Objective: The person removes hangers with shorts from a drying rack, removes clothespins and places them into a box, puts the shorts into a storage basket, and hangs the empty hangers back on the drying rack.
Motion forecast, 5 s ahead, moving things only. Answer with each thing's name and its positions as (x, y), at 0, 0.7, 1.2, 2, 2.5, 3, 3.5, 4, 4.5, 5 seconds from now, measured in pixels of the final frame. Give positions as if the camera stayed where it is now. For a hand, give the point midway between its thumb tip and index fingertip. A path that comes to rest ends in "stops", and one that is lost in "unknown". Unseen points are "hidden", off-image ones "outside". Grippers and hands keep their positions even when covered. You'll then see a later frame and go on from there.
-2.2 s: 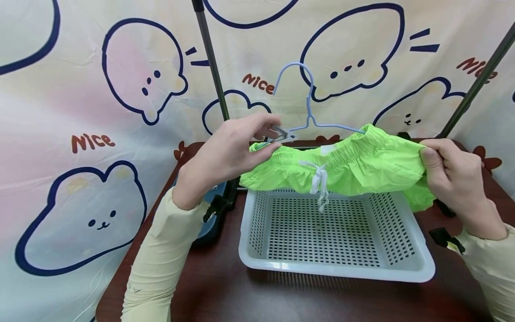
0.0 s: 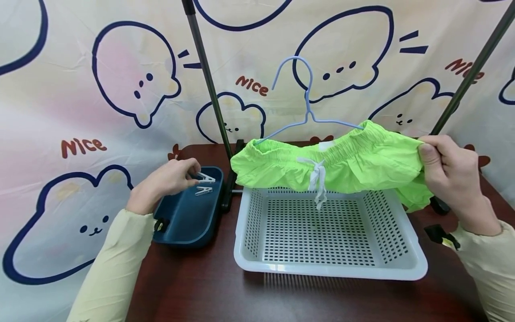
gray clothespin: (205, 179) (201, 192) (201, 195) (201, 200) stops
left hand: (194, 178) (190, 192) (191, 195) (191, 200) (192, 198) (195, 191) (201, 180) (216, 166) (232, 155) (235, 153)

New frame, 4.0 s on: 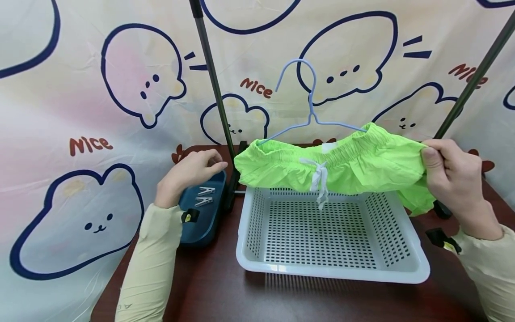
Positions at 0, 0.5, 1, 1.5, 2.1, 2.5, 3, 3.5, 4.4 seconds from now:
light blue wire hanger: (313, 122) (313, 121) (314, 121) (315, 120) (315, 121) (315, 122) (321, 118) (329, 125) (341, 118)
left hand: (219, 166) (235, 156) (239, 154) (250, 149) (253, 149) (251, 154) (247, 147) (249, 144) (237, 140)
right hand: (417, 147) (419, 147) (419, 147) (420, 146) (420, 147) (419, 147) (406, 151) (393, 168) (412, 159)

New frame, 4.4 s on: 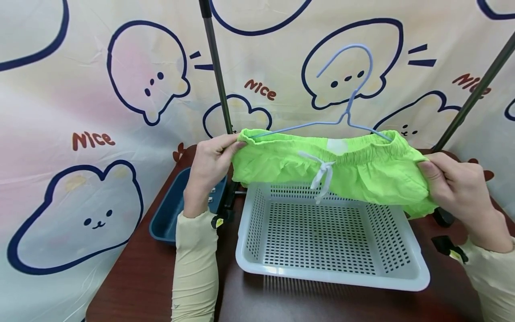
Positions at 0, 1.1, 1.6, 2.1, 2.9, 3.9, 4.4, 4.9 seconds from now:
neon green shorts: (336, 170) (337, 162) (337, 160) (338, 158) (336, 159) (355, 164) (352, 168) (350, 171)
light blue wire hanger: (344, 123) (366, 112) (370, 108) (370, 103) (369, 103) (405, 82) (389, 90) (378, 99)
left hand: (240, 141) (229, 134) (229, 130) (235, 129) (231, 131) (257, 145) stops
right hand: (415, 166) (432, 164) (432, 162) (432, 158) unknown

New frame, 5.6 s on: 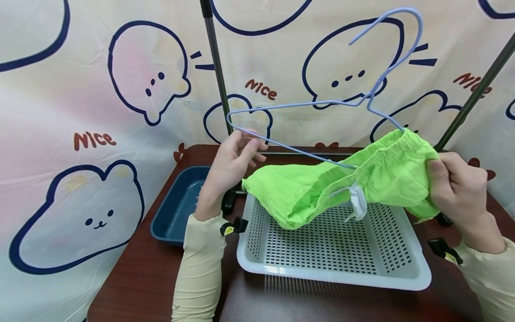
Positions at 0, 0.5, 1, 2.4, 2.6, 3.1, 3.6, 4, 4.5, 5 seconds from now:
neon green shorts: (348, 183) (345, 185) (343, 189) (338, 191) (338, 193) (335, 199) (338, 210) stops
light blue wire hanger: (362, 109) (353, 114) (339, 125) (317, 120) (300, 116) (268, 121) (286, 121) (304, 113) (323, 113) (331, 114)
left hand: (254, 140) (232, 126) (236, 139) (211, 133) (197, 132) (170, 136) (186, 134) (205, 131) (220, 132) (227, 133)
right hand: (425, 163) (419, 165) (410, 170) (395, 174) (394, 175) (390, 189) (389, 182) (393, 167) (397, 165) (407, 168)

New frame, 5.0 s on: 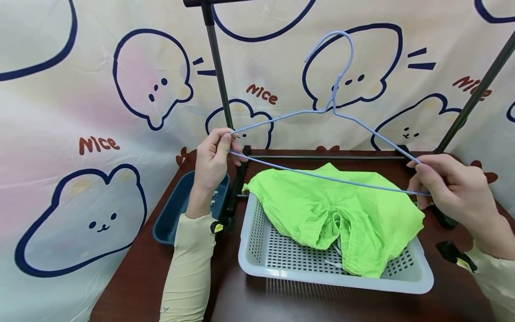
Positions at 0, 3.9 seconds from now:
left hand: (229, 136) (221, 104)

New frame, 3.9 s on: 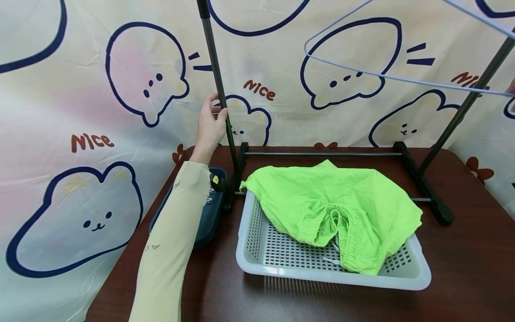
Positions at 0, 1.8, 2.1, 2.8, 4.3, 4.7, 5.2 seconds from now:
light blue wire hanger: hidden hidden hidden (391, 47) (376, 51) stops
left hand: (218, 100) (219, 101) (219, 101) (219, 102) (217, 113) (230, 125) (243, 144)

